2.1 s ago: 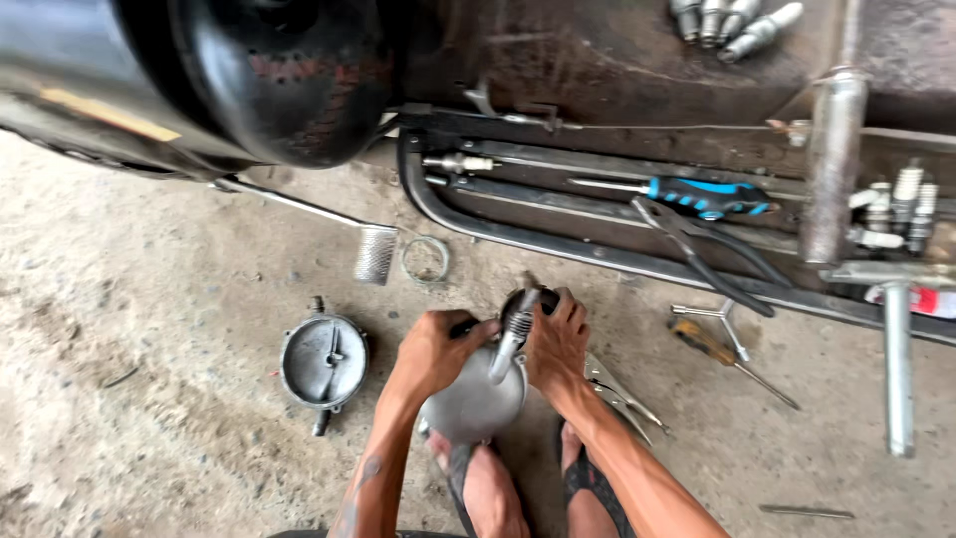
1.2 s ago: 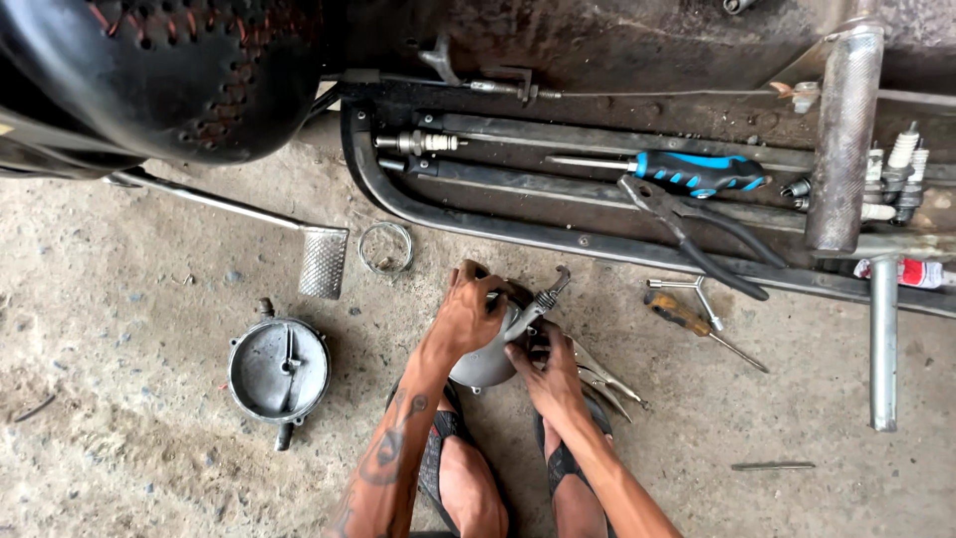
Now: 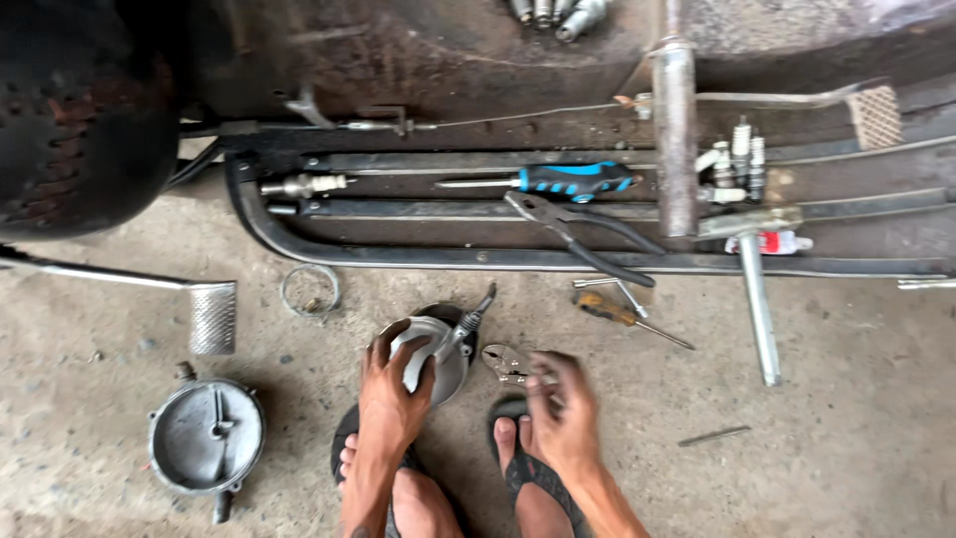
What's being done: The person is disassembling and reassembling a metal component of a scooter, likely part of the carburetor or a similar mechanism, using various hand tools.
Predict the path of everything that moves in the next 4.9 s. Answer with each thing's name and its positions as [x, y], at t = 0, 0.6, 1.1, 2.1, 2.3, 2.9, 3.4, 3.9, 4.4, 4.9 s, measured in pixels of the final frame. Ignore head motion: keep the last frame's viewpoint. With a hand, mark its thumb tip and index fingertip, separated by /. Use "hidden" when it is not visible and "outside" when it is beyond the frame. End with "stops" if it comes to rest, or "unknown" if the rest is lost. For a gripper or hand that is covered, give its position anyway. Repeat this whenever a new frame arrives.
T-handle socket wrench: [750, 254] [750, 254] [791, 359] [462, 372] [461, 372] [464, 376] [467, 372] [472, 371] [450, 375] [466, 355]
left hand: [429, 364]/[429, 338] [415, 351]/[417, 335] [413, 366]/[417, 357] [475, 375]/[461, 386] [476, 375]/[460, 386] [475, 379]/[457, 388] [475, 380]/[460, 386] [476, 392]/[461, 381] [462, 381]/[446, 386] [482, 361]/[464, 367]
right hand: [533, 378]/[531, 358] [598, 290]/[671, 236] [761, 383]/[750, 400] [515, 395]/[541, 377] [518, 394]/[540, 372] [520, 388]/[553, 382] [521, 391]/[547, 372] [525, 388]/[554, 369] [465, 310]/[475, 284] [478, 310]/[481, 291]

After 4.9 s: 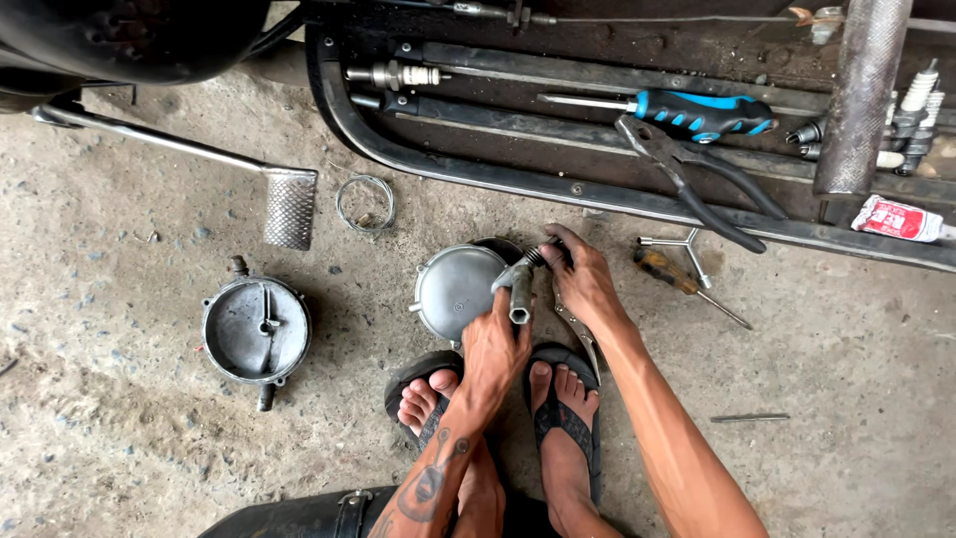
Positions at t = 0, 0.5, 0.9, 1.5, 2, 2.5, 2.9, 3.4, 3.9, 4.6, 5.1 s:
domed silver metal cover with spring lever: [462, 291] [457, 280] [474, 273] [490, 278] [487, 274] [491, 274] [488, 267] stops
T-handle socket wrench: [520, 296] [509, 281] [432, 264] [437, 265] [523, 297] [550, 324] [516, 321] [482, 276] [541, 294] stops
left hand: [535, 304]/[513, 307] [544, 285]/[536, 319] [453, 262]/[434, 268] [472, 267]/[458, 300] [539, 314]/[513, 304] [542, 343]/[533, 328] [526, 336]/[518, 314] [510, 279]/[492, 269] [531, 315]/[526, 300] stops
right hand: [540, 251]/[544, 232] [549, 265]/[556, 256] [550, 288]/[557, 275] [586, 302]/[585, 293] [582, 286]/[592, 258] [583, 287]/[595, 257] [579, 272]/[588, 255] [575, 262]/[583, 243] [577, 261]/[584, 239] stops

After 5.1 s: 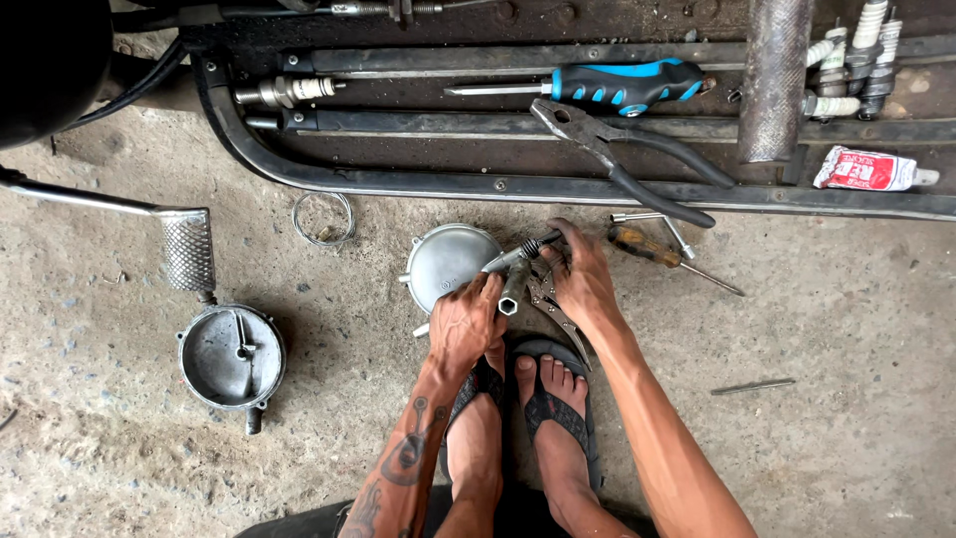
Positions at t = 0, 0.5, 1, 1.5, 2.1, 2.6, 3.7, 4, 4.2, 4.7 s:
silver locking pliers: [551, 312] [551, 312] [551, 312] [551, 312] [551, 312] [561, 308] [513, 342] [530, 334] [510, 350] [509, 350]
left hand: [502, 308]/[496, 293] [500, 311]/[494, 284] [492, 304]/[499, 270] [526, 292]/[516, 261] [519, 297]/[513, 263] [536, 286]/[519, 266] [531, 290]/[517, 278] [529, 286]/[515, 264] stops
right hand: [544, 246]/[548, 221] [544, 245]/[550, 213] [545, 243]/[553, 210] [544, 242]/[551, 209] [545, 241]/[551, 210] [548, 332]/[595, 318] [519, 378]/[536, 345] [532, 377]/[550, 346] [517, 387]/[533, 357] [517, 387]/[534, 359]

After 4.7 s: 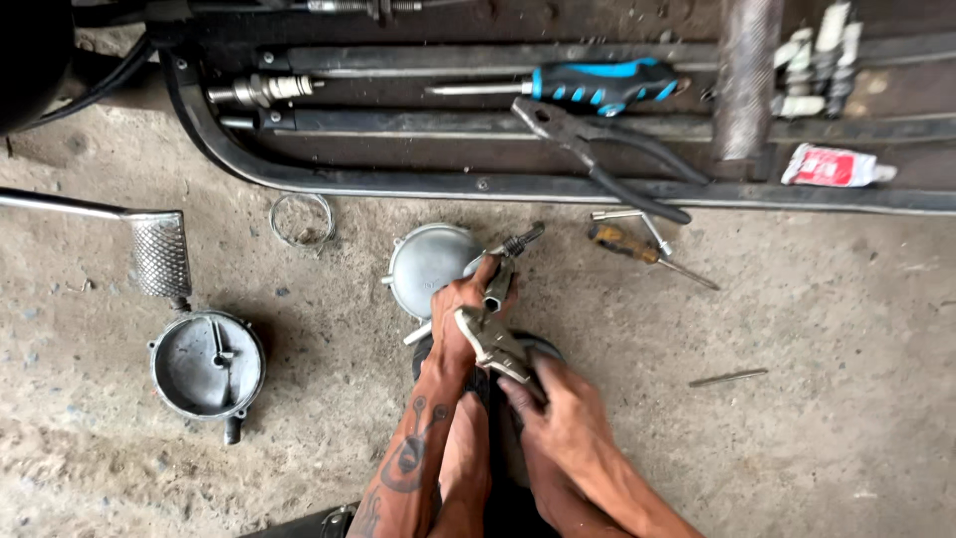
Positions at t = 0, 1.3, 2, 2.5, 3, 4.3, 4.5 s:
T-handle socket wrench: [497, 285] [515, 290] [516, 289] [515, 281] [517, 281] [534, 305] [525, 312]
silver locking pliers: [497, 348] [524, 360] [546, 369] [531, 347] [541, 351] [608, 325] [619, 325]
left hand: [514, 284]/[499, 267] [530, 283]/[493, 262] [527, 284]/[497, 267] [527, 270]/[502, 269] [527, 271]/[502, 272] [533, 341]/[547, 283] [525, 326]/[530, 290]
right hand: [506, 384]/[522, 356] [533, 400]/[536, 357] [551, 409]/[563, 369] [535, 383]/[545, 345] [545, 388]/[553, 351] [566, 337]/[570, 341] [579, 330]/[568, 332]

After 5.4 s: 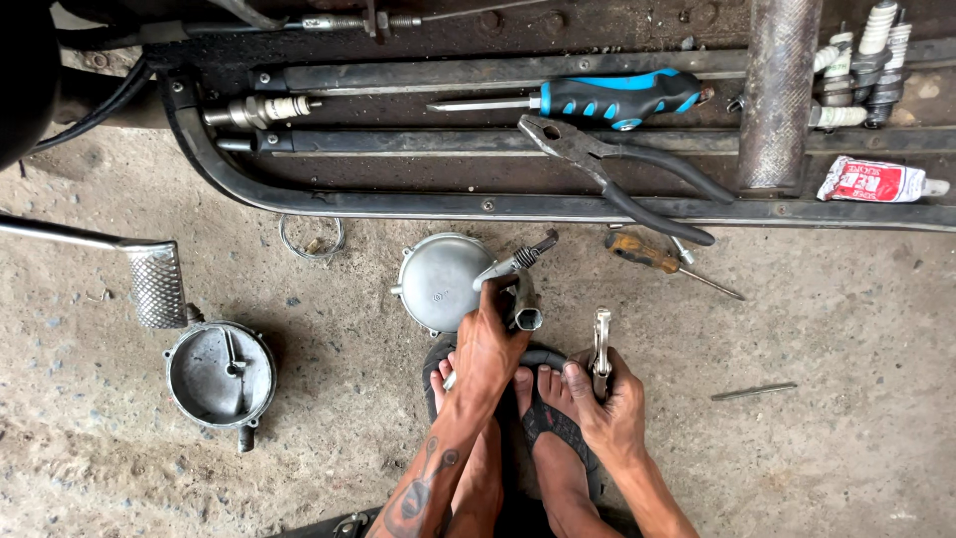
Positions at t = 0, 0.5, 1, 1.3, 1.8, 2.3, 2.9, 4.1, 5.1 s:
T-handle socket wrench: [524, 302] [539, 321] [555, 345] [556, 325] [526, 307] [521, 304] [519, 303] [525, 295] [528, 303]
silver locking pliers: [600, 354] [618, 350] [618, 361] [615, 338] [621, 336] [613, 337] [604, 339] [538, 367] [549, 382]
left hand: [522, 320]/[503, 276] [538, 309]/[535, 340] [579, 363]/[562, 362] [576, 359]/[542, 321] [524, 330]/[489, 274] [504, 320]/[502, 274] [529, 302]/[507, 271] [537, 291]/[516, 278] [535, 301]/[510, 271]
right hand: [571, 367]/[575, 371] [579, 363]/[585, 341] [573, 388]/[581, 365] [582, 368]/[583, 368] [588, 355]/[586, 362] [582, 361]/[580, 367] [574, 365]/[571, 374] [539, 403]/[558, 363] [545, 420]/[557, 374]

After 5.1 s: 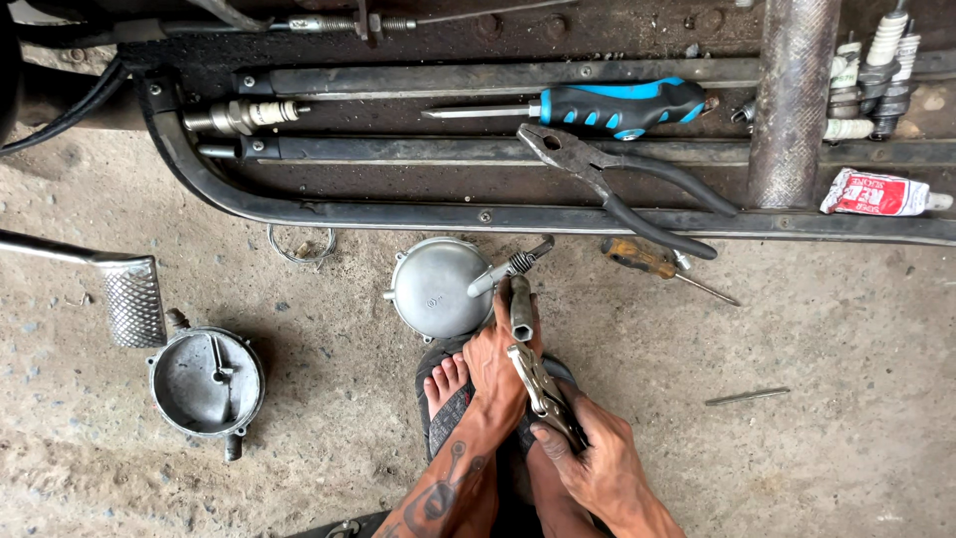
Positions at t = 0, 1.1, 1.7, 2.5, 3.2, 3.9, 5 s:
silver locking pliers: [542, 393] [541, 393] [539, 382] [528, 390] [532, 395] [537, 392] [538, 360]
right hand: [538, 432]/[551, 384] [538, 433]/[550, 385] [536, 422]/[555, 378] [525, 434]/[546, 376] [530, 439]/[546, 380] [536, 437]/[547, 381] [538, 400]/[552, 375]

